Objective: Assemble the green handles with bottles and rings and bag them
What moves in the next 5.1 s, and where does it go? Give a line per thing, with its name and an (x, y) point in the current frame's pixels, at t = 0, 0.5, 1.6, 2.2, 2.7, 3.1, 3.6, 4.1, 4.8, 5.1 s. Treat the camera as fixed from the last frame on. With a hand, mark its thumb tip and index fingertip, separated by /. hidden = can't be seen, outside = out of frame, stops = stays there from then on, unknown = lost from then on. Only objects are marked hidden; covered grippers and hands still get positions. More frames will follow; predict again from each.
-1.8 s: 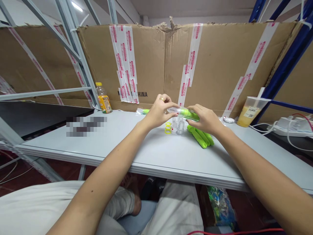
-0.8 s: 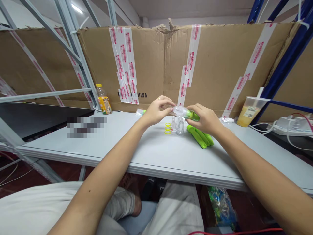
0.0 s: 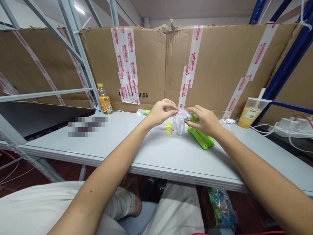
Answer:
green handle in clear bag: (191, 117) (191, 115) (179, 139) (185, 142) (188, 139) (193, 139) hidden hidden hidden hidden
left hand: (179, 112)/(179, 112) (180, 104)/(174, 99) (184, 113)/(183, 115) (180, 111)/(180, 112) (180, 110)/(180, 108) (180, 111)/(181, 110) (180, 108)/(174, 109) (184, 107)/(174, 114) (183, 109)/(181, 116) (182, 109)/(180, 114)
right hand: (186, 121)/(185, 113) (185, 117)/(185, 110) (184, 112)/(187, 115) (185, 113)/(185, 115) (187, 113)/(189, 111) (189, 114)/(191, 112) (187, 111)/(189, 111) (187, 110)/(190, 106) (188, 109)/(191, 115) (187, 108)/(188, 115)

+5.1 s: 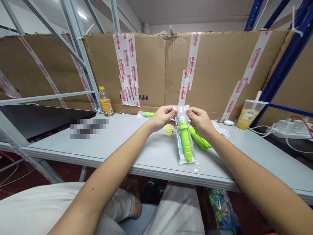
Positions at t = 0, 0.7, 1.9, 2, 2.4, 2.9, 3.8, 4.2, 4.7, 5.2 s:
green handle in clear bag: (185, 137) (150, 115) (154, 117) (154, 116) (155, 116) (151, 117) stops
green handle: (209, 142) (209, 142) (209, 142) (209, 142) (209, 142) (209, 142) (214, 130) (203, 129) (193, 134) (193, 133)
yellow ring: (169, 126) (169, 126) (169, 126) (169, 126) (169, 126) (169, 126) (170, 127) (168, 114) (178, 123) (178, 122)
left hand: (181, 111)/(179, 116) (138, 114)/(136, 111) (146, 118)/(149, 116) (147, 117)/(150, 115) (147, 117)/(148, 113) (162, 116)/(164, 116) (168, 137)/(167, 136) (171, 115)/(167, 117) (182, 121)/(177, 125) (182, 122)/(176, 123)
right hand: (186, 111)/(187, 117) (185, 112)/(188, 117) (208, 109)/(209, 113) (210, 112)/(212, 116) (212, 117)/(212, 121) (203, 127)/(206, 127) (205, 126)/(208, 124) (192, 125)/(188, 117) (184, 133)/(177, 122) (182, 130)/(178, 122)

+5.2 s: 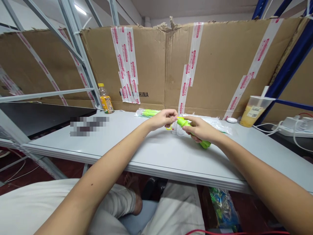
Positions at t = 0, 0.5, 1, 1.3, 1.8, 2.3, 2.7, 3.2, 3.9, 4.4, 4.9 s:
yellow ring: (178, 119) (185, 109) (184, 119) (182, 122) (187, 114) (183, 122) (186, 119) (187, 115) (187, 120) (187, 122) (189, 119)
left hand: (181, 119)/(176, 121) (184, 113)/(179, 117) (185, 119)/(184, 122) (182, 122)/(182, 124) (183, 116)/(183, 117) (184, 118)/(185, 119) (185, 122)/(187, 115) (186, 119)/(189, 111) (189, 123)/(190, 118) (188, 125)/(190, 120) (189, 123)/(188, 118)
right hand: (182, 127)/(178, 119) (185, 115)/(185, 111) (181, 127)/(183, 122) (181, 134)/(180, 125) (186, 116)/(189, 114) (181, 128)/(183, 122) (185, 124)/(187, 120) (188, 116)/(187, 120) (188, 118)/(188, 124) (186, 122)/(188, 128) (190, 114)/(188, 122)

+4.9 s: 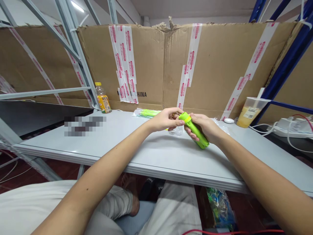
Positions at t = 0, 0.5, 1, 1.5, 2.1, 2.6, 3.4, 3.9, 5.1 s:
green handle: (194, 129) (192, 130) (193, 129) (192, 130) (200, 121) (197, 125) (197, 123) (197, 123) (194, 130)
yellow ring: (187, 119) (184, 118) (187, 119) (185, 120) (195, 112) (189, 118) (191, 114) (191, 114) (188, 121)
small bottle with red label: hidden hidden hidden hidden (173, 123) (174, 118) (184, 108) (184, 109) (182, 117)
clear bottle-shaped cap: (179, 125) (179, 125) (179, 125) (179, 125) (179, 125) (179, 125) (179, 125) (179, 124) (173, 113)
left hand: (187, 124)/(186, 119) (186, 123)/(184, 118) (188, 124)/(186, 117) (187, 122)/(189, 119) (173, 126)/(174, 123) (173, 114)/(172, 112) (181, 116)/(179, 109) (181, 130)/(182, 124) (181, 113)/(176, 111)
right hand: (188, 115)/(186, 123) (185, 118)/(184, 122) (188, 114)/(186, 126) (187, 115)/(189, 129) (195, 110)/(196, 119) (189, 118)/(195, 125) (190, 116)/(194, 122) (190, 115)/(194, 122) (185, 122)/(190, 127)

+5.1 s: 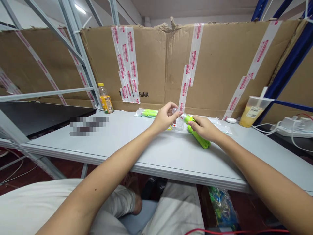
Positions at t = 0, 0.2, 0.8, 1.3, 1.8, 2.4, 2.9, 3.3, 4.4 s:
green handle: (196, 129) (196, 129) (196, 128) (196, 126) (196, 124) (195, 123) (196, 126) (193, 123) (196, 127)
small bottle with red label: (184, 117) (183, 117) (181, 117) (181, 117) (181, 119) (180, 121) hidden hidden hidden
clear bottle-shaped cap: (176, 112) (177, 113) (176, 114) (176, 115) (176, 117) (177, 121) hidden hidden hidden
left hand: (184, 112)/(178, 110) (183, 115)/(180, 112) (178, 106)/(170, 115) (183, 112)/(176, 117) (183, 115)/(179, 118) (184, 127)/(183, 122) (182, 128)/(182, 122) (183, 125)/(181, 120) (184, 124)/(183, 121)

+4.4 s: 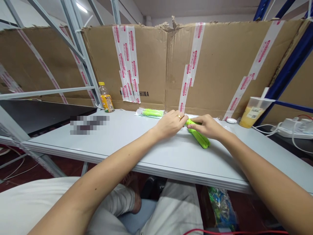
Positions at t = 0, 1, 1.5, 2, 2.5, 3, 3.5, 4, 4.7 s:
green handle: (197, 127) (193, 116) (188, 113) (187, 113) (178, 108) (182, 110) (186, 110) stops
yellow ring: (189, 123) (185, 115) (179, 112) (178, 112) (171, 108) (175, 109) (178, 108) stops
clear plastic bag: (218, 124) (218, 124) (206, 123) (205, 121) (205, 113) (203, 114) (196, 112) (192, 112) (186, 111)
left hand: (185, 123)/(184, 121) (179, 120)/(181, 113) (173, 117)/(175, 110) (173, 117)/(175, 110) (165, 112)/(167, 108) (168, 112)/(170, 106) (168, 112)/(174, 106) (166, 112)/(173, 106) (174, 104)/(168, 102)
right hand: (187, 126)/(192, 130) (200, 113)/(196, 109) (207, 129)/(205, 120) (206, 125)/(205, 117) (204, 118)/(203, 107) (201, 119)/(198, 108) (195, 120)/(194, 109) stops

